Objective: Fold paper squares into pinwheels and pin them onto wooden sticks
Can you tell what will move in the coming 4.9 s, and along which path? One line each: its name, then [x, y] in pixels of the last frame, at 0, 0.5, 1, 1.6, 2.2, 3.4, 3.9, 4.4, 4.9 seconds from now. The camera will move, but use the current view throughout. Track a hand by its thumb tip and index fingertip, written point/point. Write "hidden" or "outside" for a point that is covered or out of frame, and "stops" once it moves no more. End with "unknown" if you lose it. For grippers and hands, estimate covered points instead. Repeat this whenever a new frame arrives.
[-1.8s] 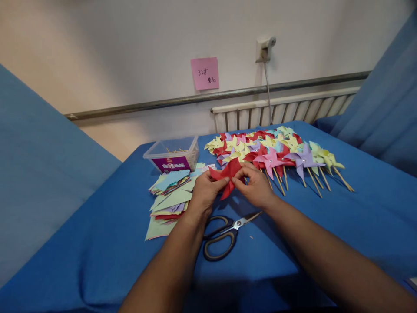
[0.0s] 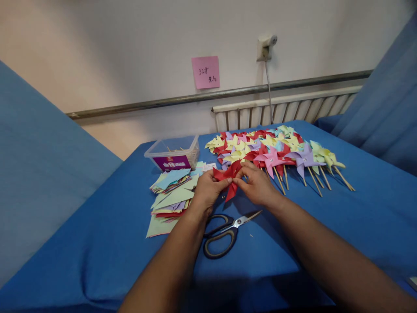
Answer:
red paper pinwheel: [231, 178] [230, 178] [231, 183] [234, 185] [232, 175] [221, 175] [225, 178] [227, 177] [228, 175]
left hand: [236, 180]/[227, 175] [235, 180]/[226, 174] [234, 185]/[229, 175] [234, 190]/[232, 177] [238, 176]/[232, 174] [223, 175]/[221, 171] [231, 178]/[228, 174] [233, 176]/[229, 174] [234, 176]/[230, 173]
right hand: [235, 179]/[237, 183] [235, 178]/[238, 184] [236, 176]/[238, 159] [233, 185]/[232, 179] [235, 169]/[240, 169] [232, 185]/[228, 178] [231, 182]/[232, 184] [232, 176]/[235, 179] [233, 176]/[235, 180]

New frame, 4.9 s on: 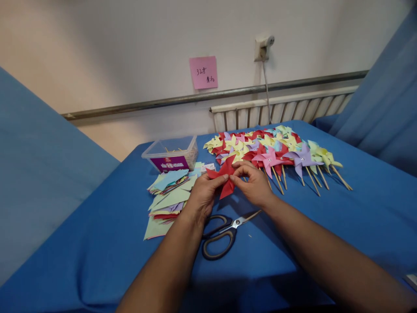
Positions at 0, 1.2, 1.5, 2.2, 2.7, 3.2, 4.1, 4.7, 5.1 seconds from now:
red paper pinwheel: [226, 176] [227, 176] [227, 175] [227, 176] [228, 174] [224, 171] [208, 165] [212, 165] [213, 165]
left hand: [233, 177]/[228, 174] [232, 178]/[229, 174] [232, 178]/[229, 175] [233, 178]/[229, 173] [231, 176]/[228, 174] [227, 173]/[224, 172] [211, 166]/[206, 167] [216, 168]/[211, 169] [218, 169]/[212, 169]
right hand: [231, 176]/[234, 181] [233, 175]/[235, 179] [233, 174]/[235, 178] [233, 174]/[235, 178] [240, 164]/[238, 167] [230, 177]/[232, 172] [224, 196]/[222, 196] [228, 198]/[228, 201] [230, 196]/[226, 197]

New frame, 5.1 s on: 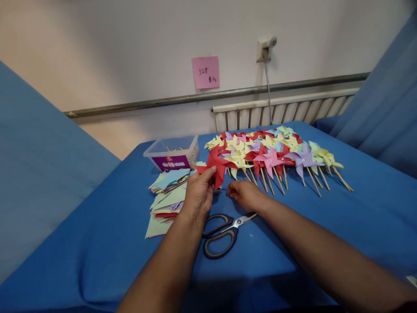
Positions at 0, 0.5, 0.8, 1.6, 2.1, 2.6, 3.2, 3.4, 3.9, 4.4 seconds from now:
right hand: [232, 196]/[227, 197] [229, 196]/[229, 197] [227, 203]/[227, 207] [228, 200]/[227, 202] [230, 201]/[229, 200] [233, 201]/[230, 203] [231, 204]/[228, 204] [232, 200]/[228, 200] stops

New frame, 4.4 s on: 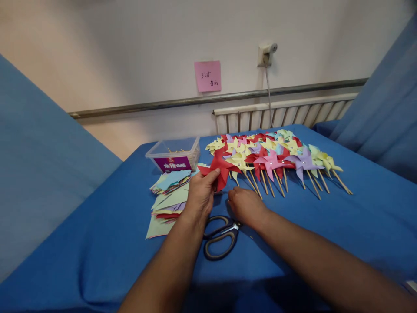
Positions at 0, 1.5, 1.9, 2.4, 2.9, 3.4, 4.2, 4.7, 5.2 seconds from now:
red paper pinwheel: [218, 166] [230, 174] stops
left hand: [223, 170]/[218, 171] [236, 176]/[231, 173] [236, 176]/[232, 173] [237, 176]/[233, 173] [237, 176]/[233, 173] [235, 177]/[230, 174] [235, 178]/[231, 178] stops
right hand: [231, 200]/[231, 200] [239, 178]/[235, 180] [238, 178]/[235, 180] [238, 178]/[235, 179] [238, 178]/[234, 179] [238, 177]/[236, 179] [234, 176]/[239, 167] [234, 177]/[238, 177] [234, 176]/[238, 179]

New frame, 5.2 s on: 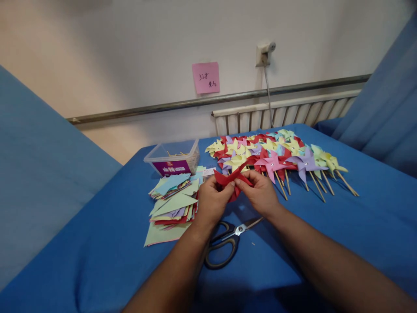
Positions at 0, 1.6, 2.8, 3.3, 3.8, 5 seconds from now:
red paper pinwheel: [233, 180] [224, 171] hidden hidden hidden [222, 174]
wooden stick: hidden hidden hidden [166, 152] [169, 136] [233, 196]
left hand: [235, 182]/[231, 181] [227, 176]/[225, 178] unknown
right hand: [234, 180]/[238, 183] [229, 193]/[222, 179] unknown

